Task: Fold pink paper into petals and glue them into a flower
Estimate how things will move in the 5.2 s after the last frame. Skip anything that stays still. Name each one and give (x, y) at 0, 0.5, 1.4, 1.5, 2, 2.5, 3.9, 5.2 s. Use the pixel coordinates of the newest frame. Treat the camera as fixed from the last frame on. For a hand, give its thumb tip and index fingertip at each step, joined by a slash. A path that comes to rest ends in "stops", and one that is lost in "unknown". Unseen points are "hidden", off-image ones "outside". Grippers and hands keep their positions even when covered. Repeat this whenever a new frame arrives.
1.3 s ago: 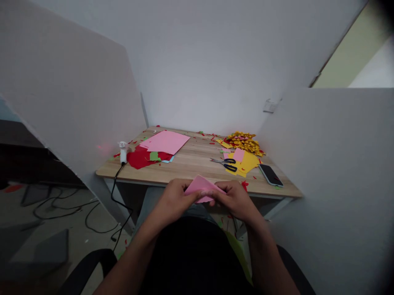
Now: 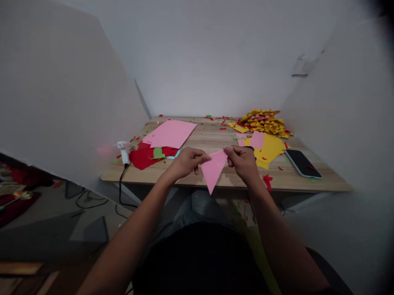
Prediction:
small folded pink paper square: (213, 169) (208, 141) (206, 135) (205, 134) (204, 134) (202, 137) (205, 166) (204, 155)
left hand: (213, 156)/(206, 164) (203, 137)/(204, 139) (210, 141)/(206, 129) (208, 136)/(206, 129) (202, 133)/(203, 130) (197, 130)/(199, 130) (195, 163)/(201, 160) (196, 160)/(198, 155)
right hand: (223, 146)/(229, 161) (208, 136)/(216, 146) (206, 133)/(206, 137) (207, 134)/(208, 136) (206, 137)/(209, 132) (210, 134)/(210, 136) (215, 167)/(220, 168) (211, 159)/(212, 161)

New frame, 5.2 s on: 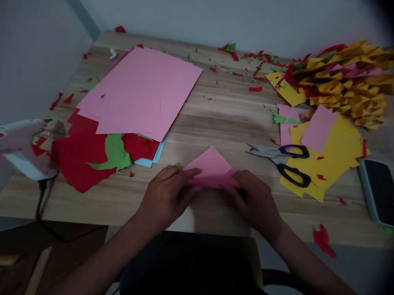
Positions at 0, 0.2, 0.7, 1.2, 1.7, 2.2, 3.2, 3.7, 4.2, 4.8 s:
small folded pink paper square: (212, 170) (212, 168) (215, 169) (215, 173) (220, 166) (220, 166) (220, 165) (222, 170) (220, 167) (220, 166)
left hand: (194, 186)/(199, 171) (195, 178)/(207, 165) (200, 191)/(202, 164) (202, 212)/(209, 194) (200, 188)/(217, 180) (207, 188)/(215, 181) (210, 193)/(212, 186) (207, 196)/(206, 199) (211, 181)/(209, 184) (208, 186)/(221, 174)
right hand: (225, 186)/(226, 186) (220, 174)/(228, 157) (234, 185)/(228, 173) (225, 218)/(216, 213) (223, 179)/(228, 184) (225, 174)/(229, 180) (228, 183)/(230, 185) (231, 200)/(227, 200) (227, 179)/(232, 190) (226, 178)/(232, 189)

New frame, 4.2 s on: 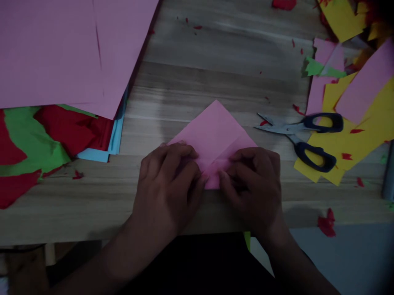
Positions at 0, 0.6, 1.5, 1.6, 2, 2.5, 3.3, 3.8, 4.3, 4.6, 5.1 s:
small folded pink paper square: (214, 152) (215, 152) (212, 150) (211, 151) (213, 150) (228, 166) (231, 175) (225, 170) (223, 167) stops
left hand: (201, 174)/(198, 179) (198, 179)/(216, 165) (198, 213)/(215, 190) (202, 219)/(215, 191) (217, 216)/(231, 188) (206, 200)/(211, 189) (203, 202)/(215, 191) (197, 208)/(220, 203) (196, 217)/(210, 213) (191, 226)/(211, 217) (203, 228)/(215, 209)
right hand: (223, 170)/(230, 183) (222, 168)/(230, 183) (222, 168)/(224, 177) (223, 169)/(225, 177) (252, 186)/(261, 165) (234, 226)/(233, 207) (241, 224)/(232, 226) (230, 185)/(237, 191) (225, 181)/(234, 187) stops

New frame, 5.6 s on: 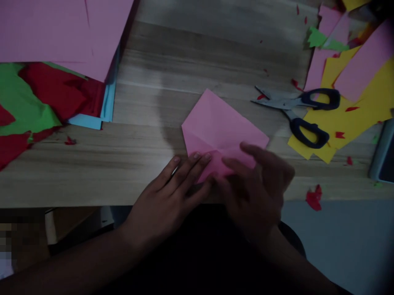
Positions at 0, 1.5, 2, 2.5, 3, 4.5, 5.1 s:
small folded pink paper square: (219, 141) (208, 171) (201, 158) (198, 161) (199, 161) stops
left hand: (195, 195)/(213, 177) (184, 179)/(186, 166) (174, 183)/(184, 173) (163, 203)/(181, 199) (163, 205)/(182, 201) (177, 188)/(189, 183) (176, 192)/(193, 182)
right hand: (221, 174)/(225, 162) (227, 202)/(217, 182) (202, 174)/(210, 176) (202, 171)/(211, 178) (201, 168)/(209, 177) stops

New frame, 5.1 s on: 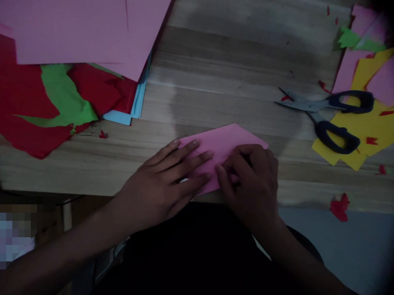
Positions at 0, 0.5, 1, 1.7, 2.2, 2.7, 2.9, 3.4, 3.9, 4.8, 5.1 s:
small folded pink paper square: (219, 157) (218, 158) (218, 158) (219, 157) (208, 149) (203, 149) (206, 150) (214, 180) (203, 149) (207, 148) (216, 148)
left hand: (194, 189)/(211, 179) (189, 184)/(211, 177) (195, 198)/(215, 185) (180, 192)/(214, 182) (181, 195)/(204, 174) (183, 190)/(202, 173) (195, 188)/(213, 175) (200, 193)/(206, 175) (194, 154)/(182, 126) (200, 151)/(192, 137) (206, 147)/(202, 130)
right hand: (221, 165)/(226, 173) (221, 166)/(226, 171) (220, 167)/(224, 171) (223, 200)/(230, 177) (212, 202)/(211, 177) (221, 185)/(224, 153) (223, 191)/(220, 174) (226, 196)/(225, 191) (224, 152)/(229, 135) (211, 158)/(217, 144) (237, 165)/(233, 151)

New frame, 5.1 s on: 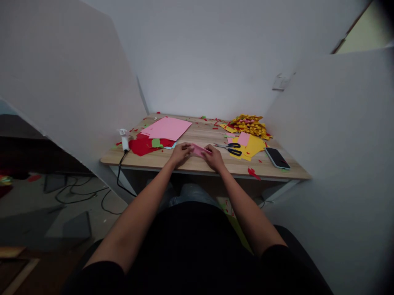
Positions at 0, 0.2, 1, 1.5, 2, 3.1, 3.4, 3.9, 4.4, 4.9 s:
small folded pink paper square: (197, 150) (199, 149) (196, 157) (191, 147) (197, 137) (198, 140) (197, 141) (197, 134) (199, 135) (200, 137)
left hand: (194, 148)/(193, 148) (195, 147)/(194, 147) (193, 143)/(193, 147) (191, 134)/(190, 139) (197, 125)/(194, 133) (195, 128)/(192, 136) (197, 131)/(194, 137) (194, 124)/(192, 131) (199, 129)/(197, 134) (200, 129)/(198, 134)
right hand: (203, 152)/(202, 152) (204, 151)/(203, 149) (198, 147)/(201, 151) (192, 134)/(196, 138) (201, 131)/(203, 136) (200, 134)/(201, 139) (198, 136)/(199, 140) (200, 133)/(199, 137) (203, 134)/(204, 137) (204, 133)/(205, 137)

